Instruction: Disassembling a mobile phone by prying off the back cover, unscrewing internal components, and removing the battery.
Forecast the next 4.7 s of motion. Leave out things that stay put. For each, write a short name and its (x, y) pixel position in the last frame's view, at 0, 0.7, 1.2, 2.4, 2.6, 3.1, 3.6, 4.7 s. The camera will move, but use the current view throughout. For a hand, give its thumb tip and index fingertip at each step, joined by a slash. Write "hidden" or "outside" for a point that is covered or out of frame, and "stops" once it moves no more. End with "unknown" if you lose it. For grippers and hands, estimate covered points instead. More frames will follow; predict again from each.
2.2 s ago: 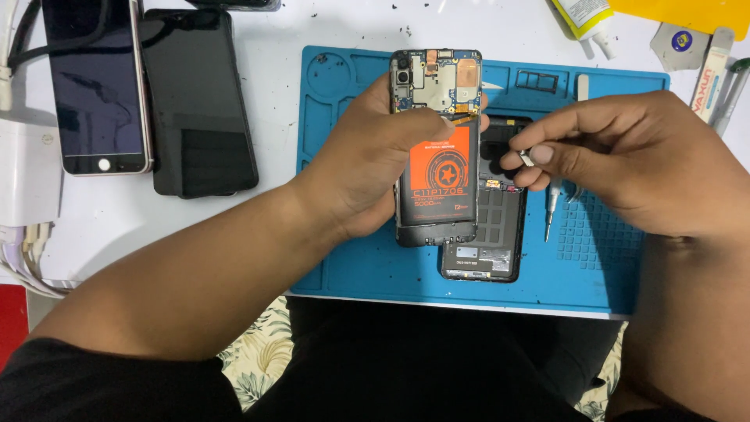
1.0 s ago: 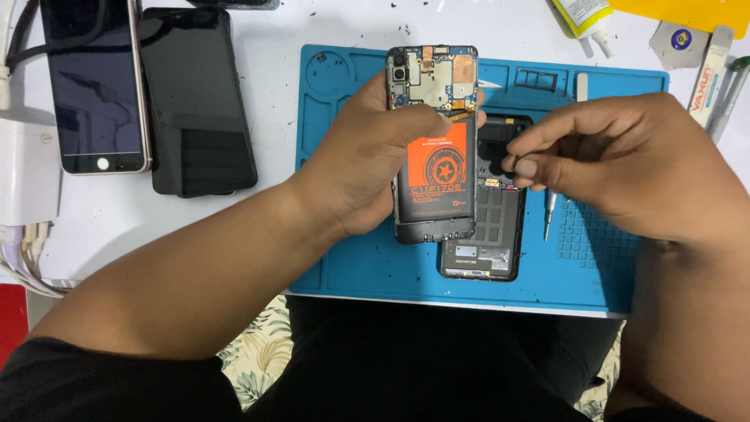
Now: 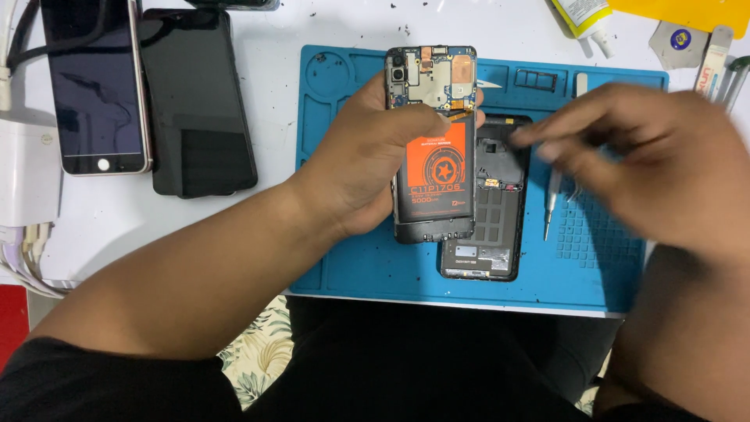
opened smartphone with exposed motherboard: (431, 144) (438, 146) (442, 149) (448, 152) stops
orange and black phone battery: (436, 166) (441, 168) (442, 174) (449, 177) stops
curved metal tweezers: (581, 88) (581, 88) (581, 88) (619, 85) (608, 80) (616, 77) (586, 107) (621, 95)
small metal shield plate: (530, 136) (623, 71) (602, 64) stops
left hand: (447, 127)/(459, 85) (452, 127)/(462, 86) (463, 132)/(474, 89) (461, 136)/(480, 87) (463, 136)/(481, 85) (468, 158)/(482, 97) (460, 131)/(472, 90) (466, 134)/(476, 89)
right hand: (538, 145)/(536, 139) (629, 89)/(634, 45) (593, 147)/(601, 98) (593, 89)/(624, 73) (590, 87)/(612, 71) (607, 101)/(615, 68) (572, 123)/(587, 94) (596, 99)/(638, 78)

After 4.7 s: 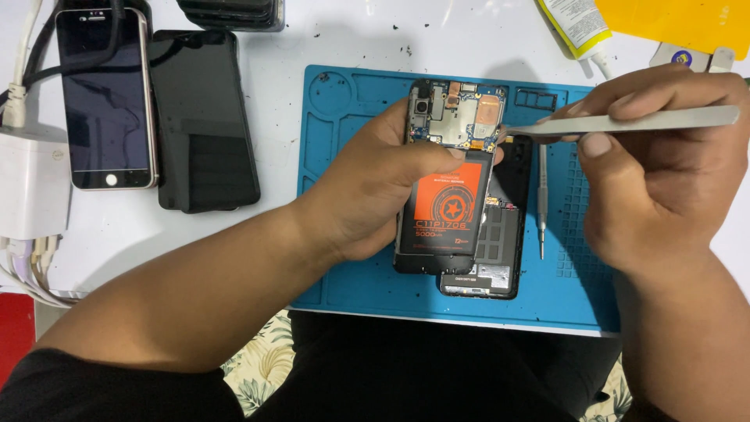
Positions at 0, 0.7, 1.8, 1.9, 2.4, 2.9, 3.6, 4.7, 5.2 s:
opened smartphone with exposed motherboard: (446, 177) (452, 183) (455, 194) (454, 194) (455, 197) (454, 198) (454, 203) (427, 135) (421, 125)
orange and black phone battery: (446, 203) (450, 209) (455, 219) (454, 219) (456, 222) (455, 220) (454, 226) (438, 155) (437, 147)
curved metal tweezers: (619, 123) (603, 101) (581, 132) (581, 131) (567, 123) (584, 125) (562, 143) (604, 139) (556, 157)
left hand: (463, 159)/(475, 113) (476, 167)/(493, 124) (449, 108)/(505, 130) (450, 109)/(509, 134) (453, 111)/(512, 142) (441, 104)/(512, 133) (454, 114)/(511, 152) (371, 63)/(436, 45) (368, 64)/(433, 39)
right hand: (593, 128)/(635, 109) (590, 116)/(600, 93) (574, 134)/(591, 123) (577, 133)/(589, 122) (569, 129)/(567, 117) (589, 130)/(598, 115) (564, 138)/(569, 133) (610, 135)/(615, 122) (547, 141)/(562, 148)

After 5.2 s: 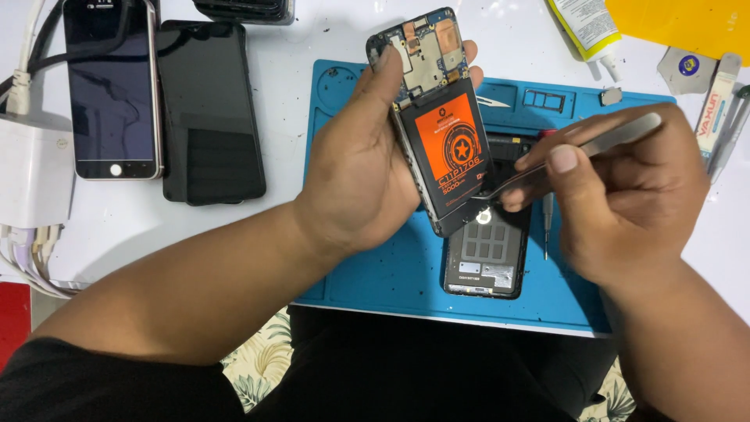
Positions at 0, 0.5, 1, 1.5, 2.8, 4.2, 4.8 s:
opened smartphone with exposed motherboard: (434, 122) (425, 116) (420, 124) (416, 140) (417, 125) (469, 165) (477, 190)
orange and black phone battery: (449, 144) (439, 129) (445, 134) (448, 148) (580, 143) (513, 214) hidden
curved metal tweezers: (568, 157) (597, 194) (626, 198) (645, 171) (659, 92) hidden (669, 154)
left hand: (384, 58)/(447, 36) (363, 45)/(421, 19) (409, 72)/(430, 51) (396, 54)/(448, 88) (354, 35)/(447, 35) (403, 64)/(532, 92) (429, 87)/(547, 128)
right hand: (561, 140)/(575, 148) (595, 178)/(607, 173) (640, 188)/(637, 182) (665, 157)/(666, 155) (611, 149)/(639, 115) (598, 136)/(594, 126) (742, 148)/(684, 110)

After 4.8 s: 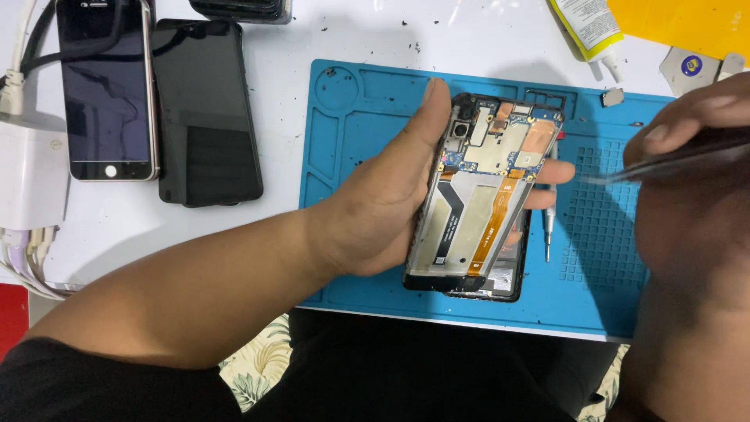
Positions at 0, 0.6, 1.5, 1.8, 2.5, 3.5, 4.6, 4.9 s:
opened smartphone with exposed motherboard: (478, 195) (478, 221) (474, 222) (473, 225) (462, 245) (455, 244) (445, 189) (472, 180)
curved metal tweezers: (674, 158) (651, 151) (645, 161) (644, 161) (625, 127) (612, 119) (560, 163) (693, 99)
left hand: (430, 91)/(550, 131) (445, 105)/(560, 183) (456, 112)/(566, 160) (457, 117)/(558, 179) (482, 131)/(543, 229) (469, 121)/(530, 201) (451, 144)/(482, 121) (484, 158)/(497, 134)
right hand: (749, 153)/(689, 114) (697, 146)/(660, 115) (684, 161)/(654, 129) (679, 159)/(650, 135) (620, 125)/(590, 119) (623, 102)/(587, 94) (521, 175)/(516, 171) (666, 98)/(606, 102)

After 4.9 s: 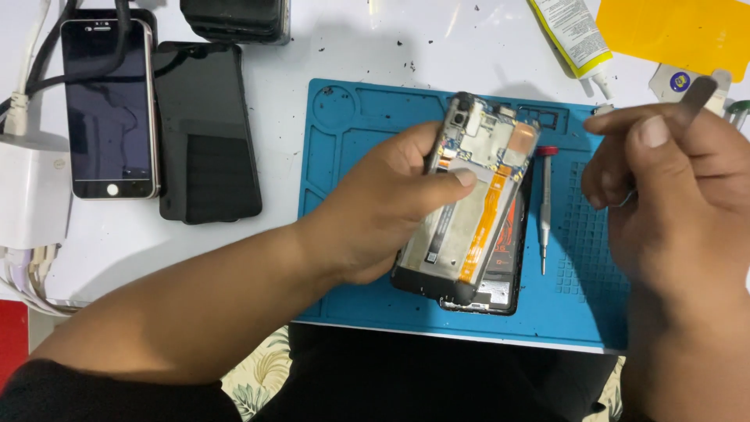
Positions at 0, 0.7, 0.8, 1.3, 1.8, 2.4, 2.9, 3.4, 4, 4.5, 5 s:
opened smartphone with exposed motherboard: (464, 199) (473, 222) (472, 221) (472, 221) (472, 221) (473, 226) (456, 173) (441, 154) (472, 212) (474, 226) (468, 229)
curved metal tweezers: (674, 123) (638, 146) (632, 145) (632, 140) (630, 141) (631, 139) (638, 148) (602, 203) (634, 173) (633, 146) (620, 164)
left hand: (474, 179)/(487, 154) (487, 204)/(509, 183) (486, 206)/(511, 184) (487, 206)/(514, 184) (488, 203)/(513, 182) (493, 204)/(513, 182) (456, 151)/(467, 136) (437, 131)/(444, 109) (481, 202)/(503, 171) (485, 218)/(515, 190) (487, 213)/(507, 187)
right hand: (647, 123)/(592, 124) (671, 137)/(642, 124) (636, 144)/(632, 123) (624, 133)/(619, 121) (606, 138)/(602, 128) (599, 141)/(600, 122) (674, 143)/(656, 118) (541, 183)/(539, 182) (725, 145)/(648, 126) (618, 142)/(650, 123) (576, 166)/(622, 148)

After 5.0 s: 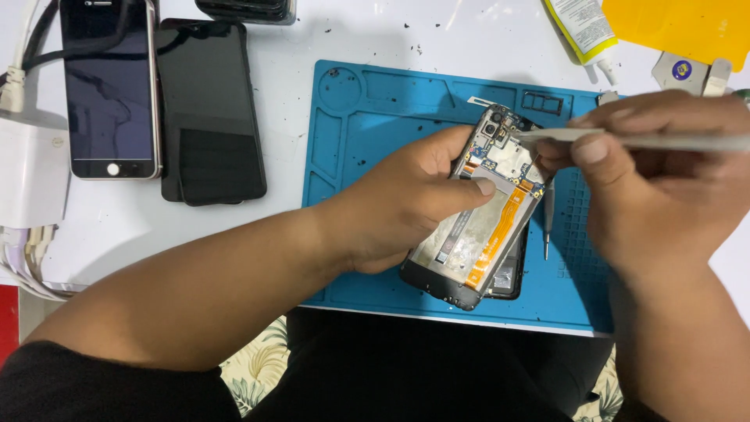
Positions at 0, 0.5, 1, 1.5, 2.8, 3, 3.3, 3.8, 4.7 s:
opened smartphone with exposed motherboard: (478, 207) (478, 210) (480, 207) (482, 203) (467, 234) (465, 235) (454, 164) (457, 175) (479, 220)
curved metal tweezers: (633, 138) (557, 200) (584, 192) (581, 189) (575, 171) (575, 172) (587, 145) (602, 136) (633, 117)
left hand: (499, 190)/(517, 166) (493, 180)/(512, 112) (491, 181)/(501, 95) (493, 181)/(500, 91) (488, 219)/(517, 137) (482, 221)/(514, 134) (460, 151)/(445, 57) (462, 153)/(452, 69) (494, 195)/(516, 113)
right hand: (589, 141)/(634, 124) (509, 194)/(535, 181) (521, 176)/(557, 169) (523, 176)/(561, 167) (522, 163)/(516, 130) (521, 170)/(519, 152) (544, 161)/(543, 146) (593, 111)/(570, 99) (726, 85)/(678, 94)

